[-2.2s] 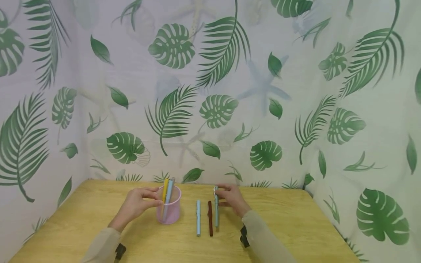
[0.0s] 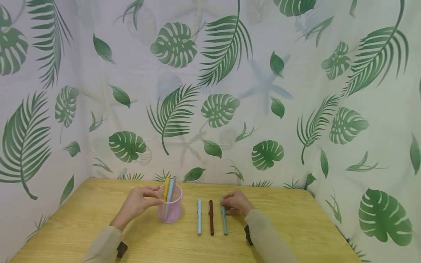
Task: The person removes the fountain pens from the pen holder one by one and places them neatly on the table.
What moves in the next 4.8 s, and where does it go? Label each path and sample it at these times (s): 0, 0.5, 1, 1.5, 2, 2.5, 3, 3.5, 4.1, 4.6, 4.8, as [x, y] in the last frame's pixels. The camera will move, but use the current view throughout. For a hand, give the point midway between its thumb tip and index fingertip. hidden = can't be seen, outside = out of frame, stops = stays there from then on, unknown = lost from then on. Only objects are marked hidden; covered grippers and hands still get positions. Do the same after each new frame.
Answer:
right hand: [227, 195] [227, 197] [227, 197] [228, 195] [222, 190] [213, 187] [204, 185] [197, 184] [187, 180] [184, 176] [183, 176]

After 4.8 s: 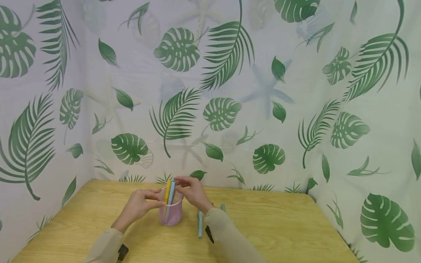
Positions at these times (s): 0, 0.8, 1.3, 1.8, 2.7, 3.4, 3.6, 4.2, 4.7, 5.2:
light blue fountain pen: [170, 202] [171, 201] [171, 201] [175, 195] [183, 187] [194, 184] [196, 186] [202, 192] [211, 196] [218, 201]
right hand: [184, 178] [183, 182] [185, 181] [191, 174] [200, 168] [209, 165] [209, 166] [213, 170] [220, 174] [225, 177]

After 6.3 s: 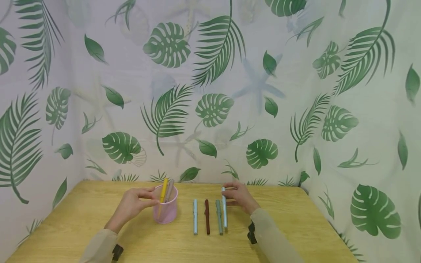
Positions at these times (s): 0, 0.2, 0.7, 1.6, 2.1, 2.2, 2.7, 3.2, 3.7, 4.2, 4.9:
light blue fountain pen: [224, 208] [226, 210] [228, 214] [228, 216] [227, 217] [228, 217] [227, 218] [226, 218] stops
right hand: [228, 184] [229, 188] [231, 191] [231, 194] [230, 195] [231, 195] [230, 196] [231, 196] [232, 194] [231, 188] [218, 184]

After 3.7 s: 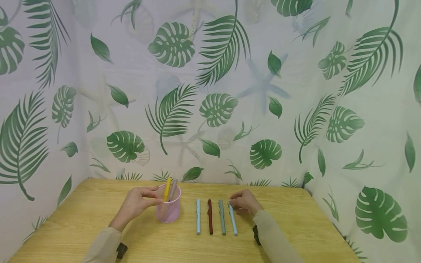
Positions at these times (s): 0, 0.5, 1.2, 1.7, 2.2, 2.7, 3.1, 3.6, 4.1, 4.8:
right hand: [235, 194] [234, 189] [221, 184] [211, 184] [204, 184] [197, 181] [192, 180] [186, 179] [183, 178] [189, 173]

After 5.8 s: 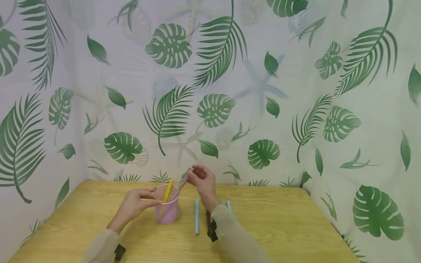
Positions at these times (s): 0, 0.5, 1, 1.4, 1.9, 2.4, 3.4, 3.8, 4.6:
mauve-gray fountain pen: [182, 185] [187, 181] [193, 186] [201, 190] [209, 195] [215, 197] [224, 200] [228, 204] [237, 214]
right hand: [199, 167] [206, 163] [209, 165] [212, 167] [218, 171] [223, 173] [230, 176] [231, 180] [237, 188]

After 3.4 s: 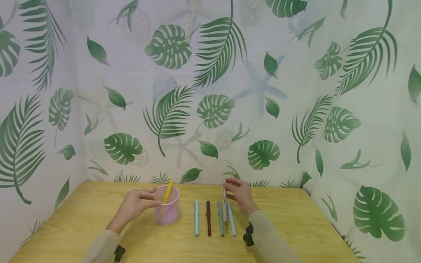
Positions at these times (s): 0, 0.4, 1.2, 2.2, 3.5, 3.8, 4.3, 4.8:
mauve-gray fountain pen: [224, 201] [228, 205] [236, 215] [241, 221] stops
right hand: [230, 177] [231, 180] [237, 188] [241, 196] [243, 193] [239, 191] [230, 188] [220, 189]

